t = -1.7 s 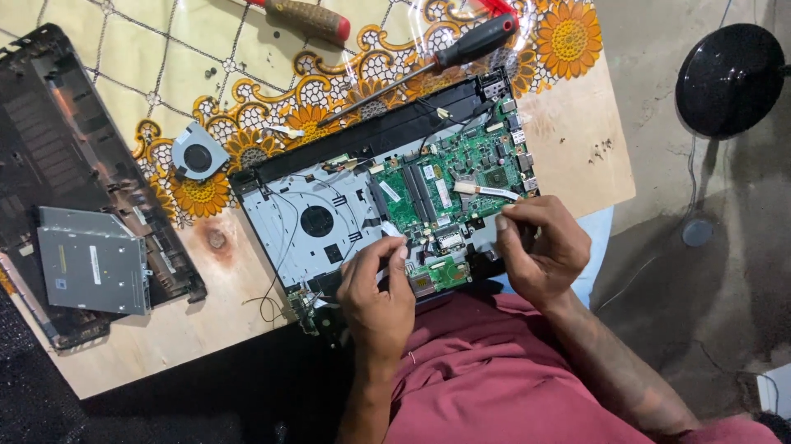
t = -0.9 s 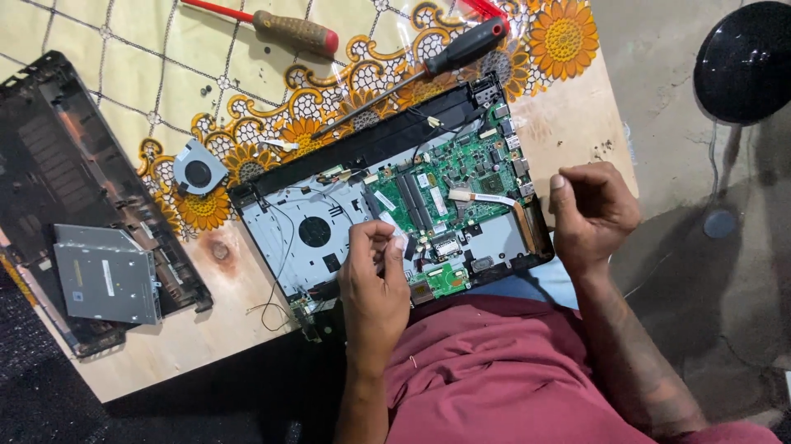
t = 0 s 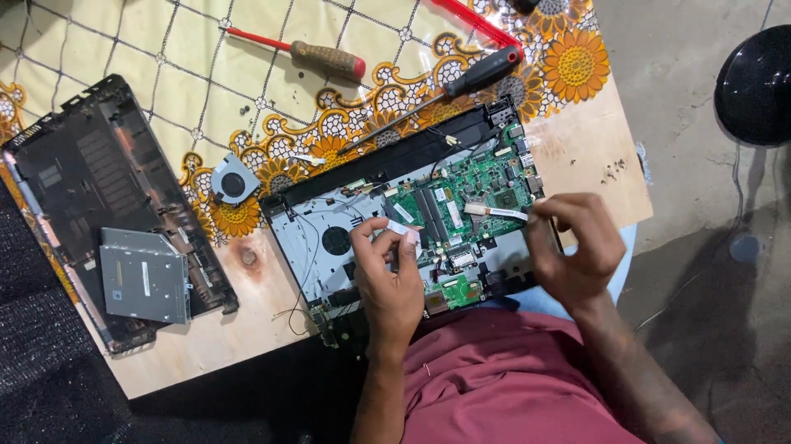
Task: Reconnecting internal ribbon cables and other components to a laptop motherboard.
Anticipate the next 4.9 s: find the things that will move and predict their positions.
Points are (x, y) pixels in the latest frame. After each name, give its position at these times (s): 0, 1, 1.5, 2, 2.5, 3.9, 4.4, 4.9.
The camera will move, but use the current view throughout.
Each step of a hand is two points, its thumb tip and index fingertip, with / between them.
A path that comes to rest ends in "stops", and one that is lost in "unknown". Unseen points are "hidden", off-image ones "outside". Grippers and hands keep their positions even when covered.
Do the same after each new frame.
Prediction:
white flat ribbon cable: (403, 232) (409, 246) (409, 273) (404, 266) (379, 297) (358, 302) stops
thin red and black speaker wire: (292, 312) (292, 312) (292, 312) (292, 312) (292, 312) (292, 312) (305, 300) (326, 296)
left hand: (407, 235)/(389, 219) (406, 254)/(399, 224) (402, 300)/(404, 276) (396, 295)/(403, 271) (352, 307)/(347, 289) (231, 240)/(226, 221) (340, 304)/(311, 285) (319, 304)/(313, 303)
right hand: (538, 203)/(531, 204) (435, 257)/(425, 255) (435, 265)/(423, 252) (437, 244)/(425, 227) (453, 257)/(445, 246) (411, 303)/(400, 295) (404, 305)/(391, 299) (393, 323)/(381, 317)

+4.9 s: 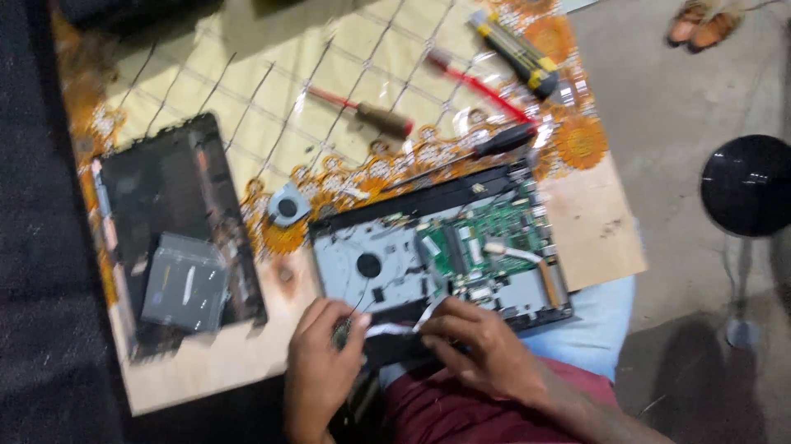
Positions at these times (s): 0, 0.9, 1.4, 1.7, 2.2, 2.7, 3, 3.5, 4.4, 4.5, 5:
white flat ribbon cable: (393, 329) (421, 330) stops
thin red and black speaker wire: (364, 323) (405, 319) (405, 318) (405, 318) (405, 318) (405, 318) (405, 318) (405, 318) hidden hidden hidden
thin black antenna wire: (467, 211) (467, 211) (482, 197) (491, 210) (493, 219) (511, 214) (518, 211) (484, 194) (475, 183) (475, 180) (412, 221)
left hand: (362, 323)/(357, 322) (363, 295)/(370, 278) (379, 311)/(326, 260) (412, 303)/(387, 253) (438, 301)/(425, 260) (457, 306)/(449, 266) (452, 307)/(445, 273) (414, 309)/(406, 281) (426, 314)/(422, 286) (425, 314)/(418, 287) (400, 311)/(394, 285)
right hand: (431, 344)/(421, 336) (426, 353)/(407, 313) (492, 210)/(483, 187) (503, 229)/(491, 216) (501, 247)/(492, 222) (511, 245)/(509, 216) (524, 238)/(525, 218) (503, 214)/(484, 196) (485, 191)/(474, 179) (488, 198)/(472, 177) (427, 231)/(412, 217)

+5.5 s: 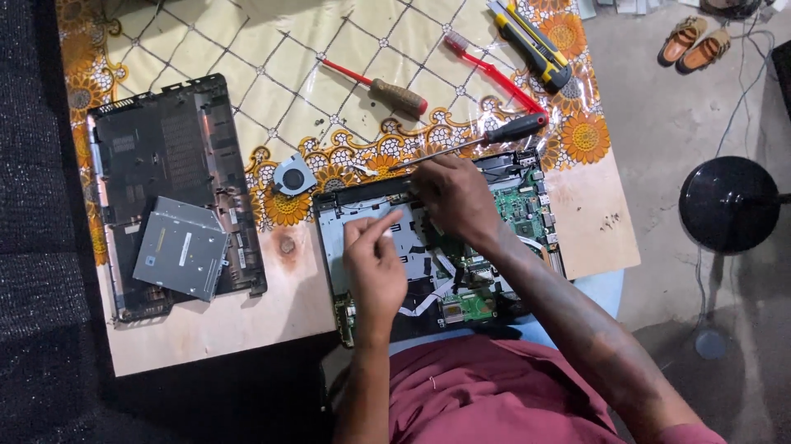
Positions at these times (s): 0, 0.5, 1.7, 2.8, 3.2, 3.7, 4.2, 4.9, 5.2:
thin red and black speaker wire: hidden hidden hidden (396, 295) (406, 322) (376, 295) (382, 293) (381, 295) (388, 295)
left hand: (384, 239)/(399, 213) (396, 211)/(393, 185) (396, 210)/(398, 186) (360, 236)/(363, 207) (368, 263)/(376, 240) (462, 333)/(465, 320) (445, 314)/(454, 296) (455, 292)/(456, 285) (458, 292)/(460, 284)
right hand: (420, 185)/(419, 188) (428, 184)/(424, 183) (429, 181)/(420, 185) (383, 312)/(373, 263) (444, 336)/(425, 339) (492, 332)/(482, 316) (476, 318)/(470, 305) (496, 313)/(487, 298) (492, 317)/(487, 307)

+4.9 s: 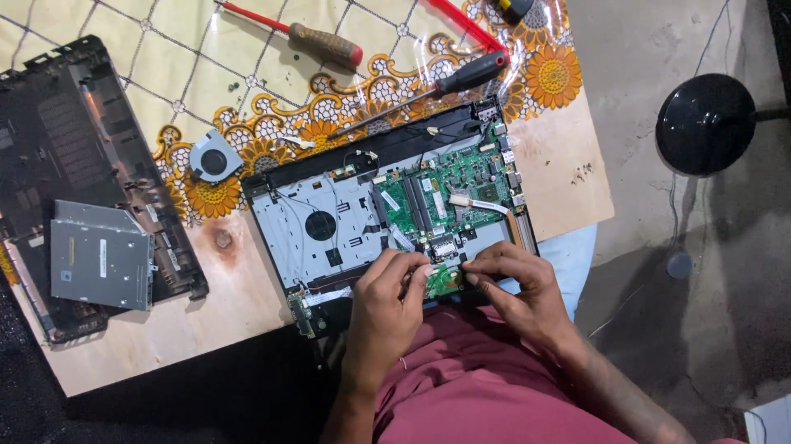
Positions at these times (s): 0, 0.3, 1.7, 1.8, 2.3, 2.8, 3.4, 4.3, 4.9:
left hand: (427, 272)/(428, 264) (430, 269)/(432, 260) (430, 267)/(427, 264) (428, 270)/(427, 260) (426, 278)/(425, 269) (442, 284)/(444, 270) (443, 286)/(446, 278) (432, 266)/(434, 251) (439, 259)/(437, 251)
right hand: (473, 283)/(463, 270) (469, 289)/(463, 279) (490, 280)/(501, 272) (478, 279)/(481, 259) (467, 278)/(472, 253) (457, 287)/(478, 268) (454, 304)/(450, 286) (460, 284)/(455, 269) (459, 276)/(452, 268)

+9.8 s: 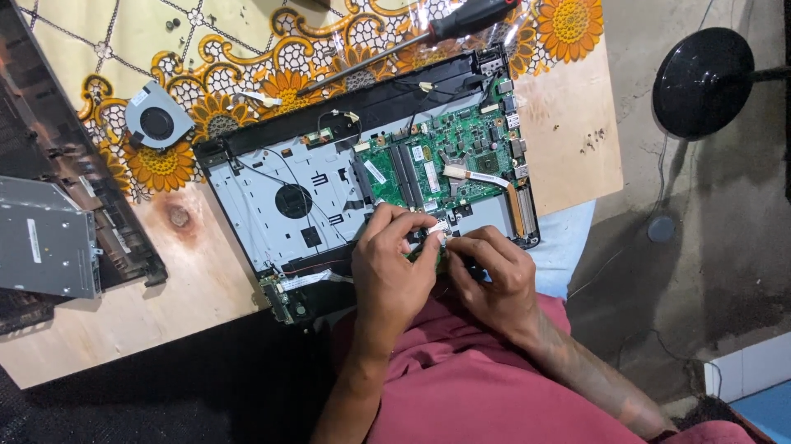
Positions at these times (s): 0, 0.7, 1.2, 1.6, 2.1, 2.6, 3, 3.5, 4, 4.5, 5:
thin red and black speaker wire: (334, 261) (334, 262) (333, 262) (332, 262) (350, 263) (351, 262) (352, 261) (350, 262) (349, 262) (340, 264) (335, 264)
left hand: (437, 239)/(434, 226) (436, 237)/(434, 226) (436, 238)/(433, 226) (441, 240)/(437, 224) (429, 267)/(427, 246) (439, 277)/(437, 257) (429, 274)/(433, 268) (435, 276)/(436, 268) (435, 295)/(433, 283) (430, 293)/(424, 294) (429, 255)/(435, 257)
right hand: (452, 248)/(443, 245) (448, 249)/(439, 246) (448, 250)/(439, 247) (450, 247)/(443, 242) (448, 266)/(443, 241) (449, 275)/(445, 265) (454, 279)/(453, 275) (448, 284)/(443, 274) (441, 297)/(442, 280) (437, 294)/(440, 281) (445, 265)/(443, 262)

